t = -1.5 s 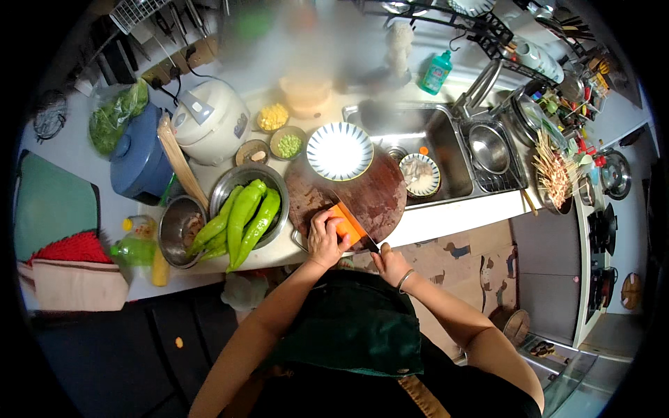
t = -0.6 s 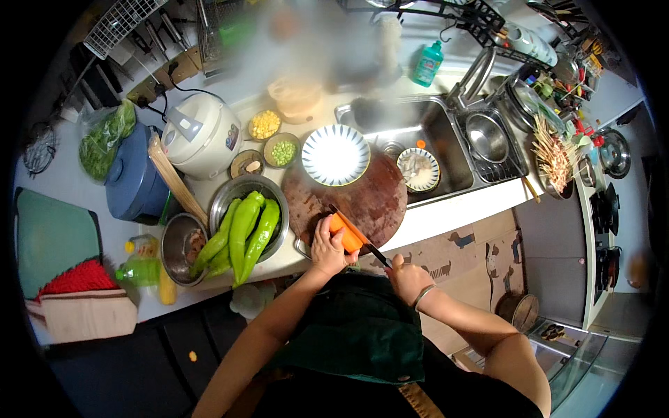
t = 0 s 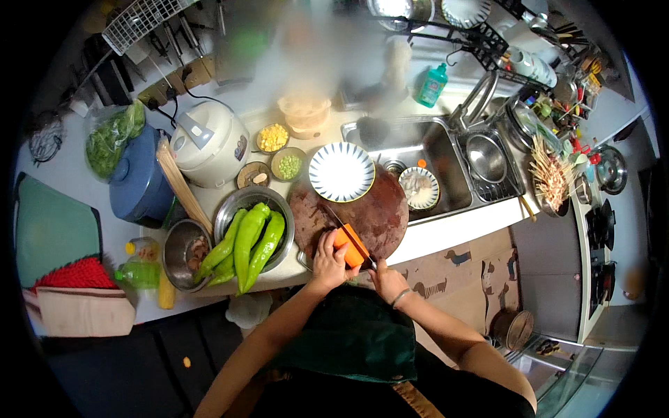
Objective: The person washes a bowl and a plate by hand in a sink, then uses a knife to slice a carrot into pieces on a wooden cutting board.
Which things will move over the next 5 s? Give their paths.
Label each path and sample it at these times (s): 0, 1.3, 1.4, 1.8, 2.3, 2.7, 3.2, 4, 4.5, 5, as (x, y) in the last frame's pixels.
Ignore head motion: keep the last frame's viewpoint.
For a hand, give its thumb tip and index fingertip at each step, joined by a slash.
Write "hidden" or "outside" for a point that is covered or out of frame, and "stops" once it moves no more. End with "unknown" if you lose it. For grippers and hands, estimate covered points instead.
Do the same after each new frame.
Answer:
kitchen knife: (352, 239) (361, 248) (363, 250) (363, 255) (352, 256) (345, 244) (347, 245) (345, 241) (348, 242) (352, 245)
left hand: (360, 264)/(346, 243) (348, 249)/(328, 228) (348, 248)/(329, 228) (349, 249)/(329, 228) (347, 251)/(328, 231) (348, 253)/(330, 232) (349, 253)/(331, 233) (350, 251)/(332, 231) (352, 255)/(336, 234) (359, 262)/(341, 238)
right hand: (370, 272)/(382, 269) (383, 280)/(396, 278) (385, 281)/(397, 279) (383, 284)/(397, 282) (371, 288)/(386, 287) (364, 276)/(377, 274) (367, 281)/(381, 278) (366, 275)/(379, 272) stops

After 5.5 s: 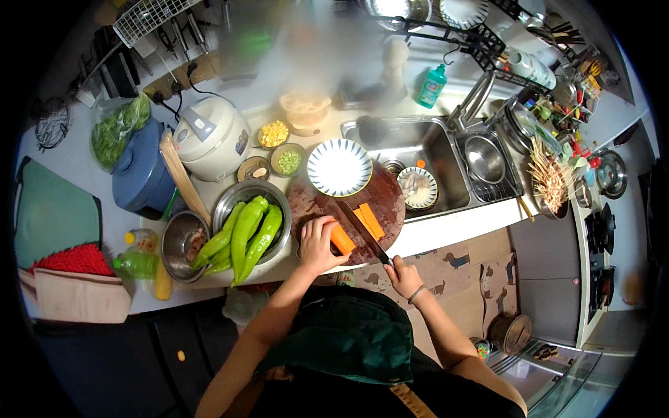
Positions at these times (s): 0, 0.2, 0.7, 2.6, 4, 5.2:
kitchen knife: (365, 233) (364, 234) (364, 244) (357, 245) (361, 244) (364, 241)
left hand: (349, 252)/(337, 223) (352, 251)/(346, 218) (345, 239)/(335, 217) (349, 246)/(335, 220) (341, 243)/(338, 227) (347, 245)/(338, 224)
right hand: (385, 267)/(394, 265) (386, 265)/(395, 265) (380, 275)/(391, 274) (372, 275)/(386, 275) (376, 271)/(386, 269) (385, 273)/(394, 273)

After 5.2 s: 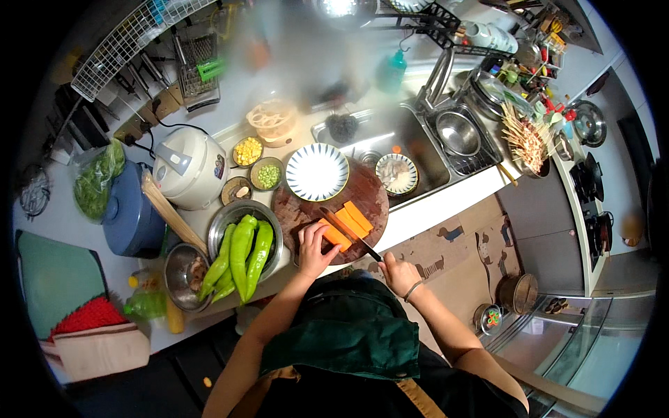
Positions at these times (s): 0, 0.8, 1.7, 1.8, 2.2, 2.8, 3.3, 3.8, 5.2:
kitchen knife: (354, 237) (357, 239) (375, 248) (381, 261) (378, 250) (379, 239) (356, 240) (354, 243) (357, 255)
peeled carrot block: (334, 235) (335, 235) (336, 237) (336, 237) (339, 237) (333, 235) (336, 234) (335, 236) (342, 250)
left hand: (339, 245)/(327, 227) (340, 245)/(326, 227) (345, 250)/(328, 227) (344, 250)/(328, 227) (348, 238)/(341, 227) (338, 236)/(325, 214) (342, 245)/(324, 221) (334, 238)/(323, 223) (362, 221)/(368, 199)
right hand: (380, 264)/(390, 262) (383, 264)/(391, 264) (399, 277)/(408, 276) (404, 284)/(412, 283) (404, 276)/(414, 275) (403, 268)/(411, 269) (379, 265)/(390, 264) (376, 269)/(387, 266) (364, 270)/(377, 268)

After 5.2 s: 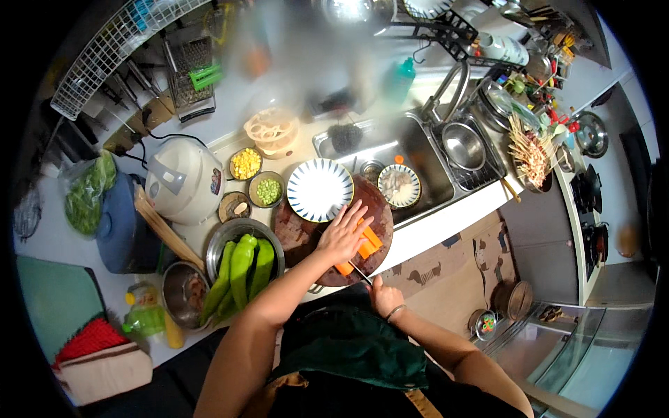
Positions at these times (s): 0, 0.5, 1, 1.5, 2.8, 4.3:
kitchen knife: (359, 272) (348, 253) (359, 267) (373, 262) (357, 256) (355, 263)
left hand: (364, 239)/(370, 217) (340, 263)/(333, 254) (338, 263)/(333, 256) (353, 246)/(353, 242) (338, 251)/(332, 245) (339, 263)/(331, 251)
right hand: (365, 288)/(378, 285) (372, 278)/(380, 273) (378, 292)/(388, 288) (386, 279)/(399, 277) (378, 283)/(388, 281) (375, 291)/(389, 289)

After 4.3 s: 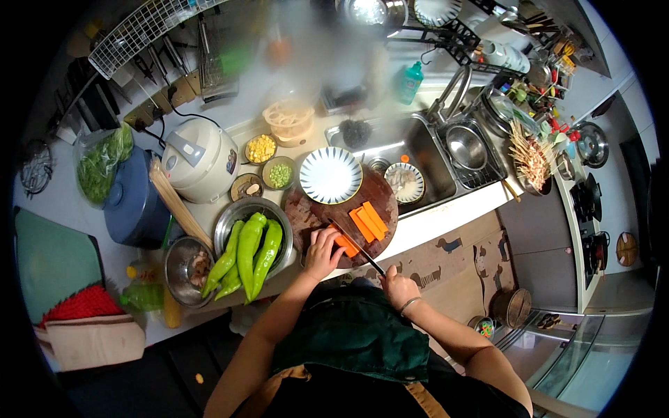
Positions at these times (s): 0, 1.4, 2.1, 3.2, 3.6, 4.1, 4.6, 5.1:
kitchen knife: (361, 250) (363, 261) (350, 249) (374, 232) (360, 240) (355, 241) (362, 245) (359, 236)
left hand: (345, 247)/(339, 235) (371, 227)/(376, 209) (346, 239)/(331, 228) (341, 242)/(322, 221) (334, 236)/(330, 225) (336, 237)/(330, 225) (334, 247)/(341, 232) (343, 238)/(332, 232)
right hand: (379, 277)/(393, 277) (370, 277)/(383, 276) (366, 278)/(377, 278) (395, 261)/(401, 257) (388, 269)/(394, 264) (380, 272)/(389, 268) (385, 274)/(395, 270) (381, 266)/(389, 264)

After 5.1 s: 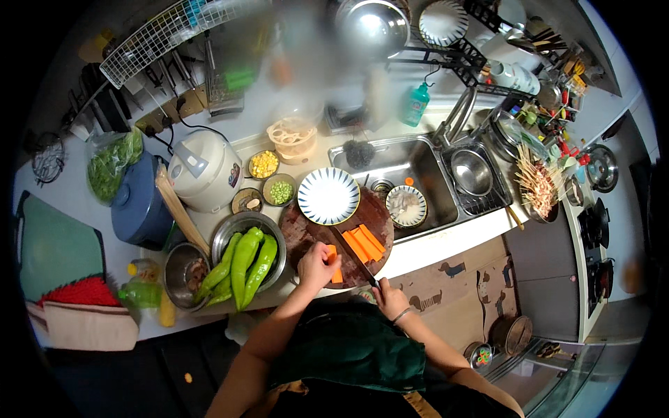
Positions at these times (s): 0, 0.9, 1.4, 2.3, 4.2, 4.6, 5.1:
kitchen knife: (354, 257) (354, 255) (359, 259) (365, 272) (365, 255) (358, 262) (360, 265)
left hand: (338, 259)/(327, 252) (342, 267)/(341, 252) (344, 266)/(341, 251) (365, 227)/(367, 221) (347, 267)/(342, 254) (344, 264)/(340, 253) (341, 262)/(340, 253)

